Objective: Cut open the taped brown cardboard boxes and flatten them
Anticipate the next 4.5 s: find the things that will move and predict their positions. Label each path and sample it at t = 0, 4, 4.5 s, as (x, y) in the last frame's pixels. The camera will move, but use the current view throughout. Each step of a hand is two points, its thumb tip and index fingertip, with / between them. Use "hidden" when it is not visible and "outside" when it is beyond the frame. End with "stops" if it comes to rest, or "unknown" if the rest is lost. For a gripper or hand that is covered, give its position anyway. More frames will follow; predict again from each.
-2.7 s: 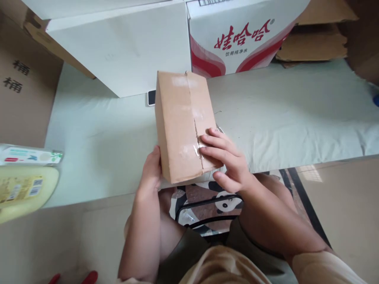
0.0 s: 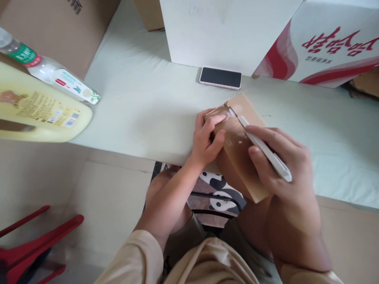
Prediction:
small taped brown cardboard box: (244, 148) (232, 99) (269, 96)
right hand: (248, 147)/(240, 133) (241, 153)/(248, 130) (276, 141)/(276, 130)

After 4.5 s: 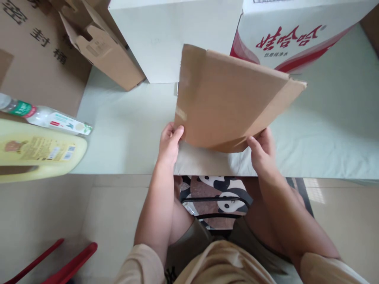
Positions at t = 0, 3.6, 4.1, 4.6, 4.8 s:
small taped brown cardboard box: (231, 99) (300, 119) outside (345, 58) (345, 58)
left hand: (183, 125)/(178, 133) (174, 127)/(177, 126) (180, 128)/(181, 130) (171, 129)/(174, 132) (170, 129)/(172, 133)
right hand: (249, 137)/(248, 126) (334, 149)/(343, 161) outside unknown

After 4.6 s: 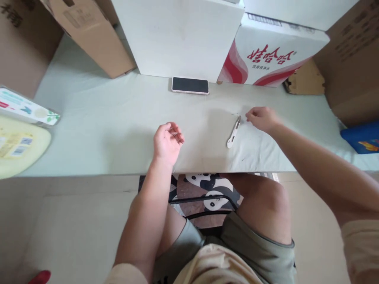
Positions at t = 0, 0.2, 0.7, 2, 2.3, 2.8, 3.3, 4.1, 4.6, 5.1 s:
small taped brown cardboard box: (95, 35) (95, 35) (95, 35) (95, 35) (99, 34) (182, 128) (211, 128) (205, 138) (187, 126) (202, 137)
left hand: (170, 123)/(173, 127) (168, 123)/(171, 127) (154, 120)/(163, 125) (138, 123)/(141, 126) (140, 124)/(138, 126) (100, 120)/(106, 118) (156, 110)/(160, 108) (177, 114)/(181, 109) (145, 114)/(151, 104) (168, 123)/(174, 114)

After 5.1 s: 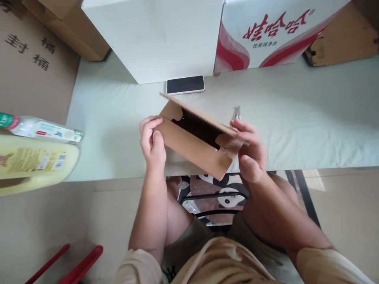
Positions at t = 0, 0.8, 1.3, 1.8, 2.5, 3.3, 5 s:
small taped brown cardboard box: (198, 138) (198, 138) (197, 133) (196, 103) (184, 111) (194, 136) (193, 147)
white utility knife: (236, 115) (236, 115) (236, 115) (236, 115) (236, 115) (236, 115) (272, 143)
left hand: (156, 133)/(161, 123) (166, 131)/(178, 123) (155, 129)/(167, 119) (147, 123)/(153, 119) (149, 128)/(164, 118) (170, 125)/(171, 122) (163, 131)/(162, 117)

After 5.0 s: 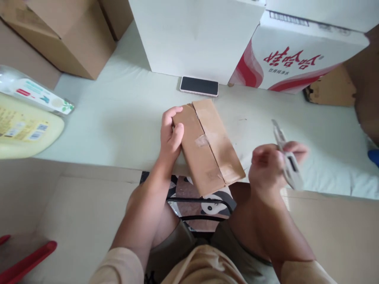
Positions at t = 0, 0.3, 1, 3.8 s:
white utility knife: (288, 158) (235, 181) (236, 182) (284, 163)
right hand: (272, 148)/(283, 152) (226, 188)/(222, 165) (224, 174)/(211, 169) (262, 144)/(257, 144)

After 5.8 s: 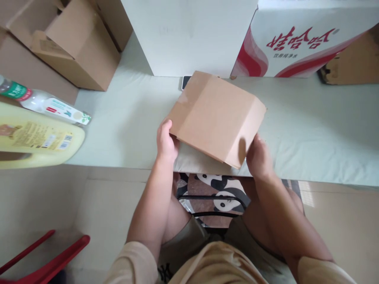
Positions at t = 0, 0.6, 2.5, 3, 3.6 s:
small taped brown cardboard box: (216, 117) (218, 113) (216, 163) (229, 146) (243, 126)
right hand: (255, 138)/(239, 127) (237, 146)/(248, 132) (262, 138)/(263, 133) unknown

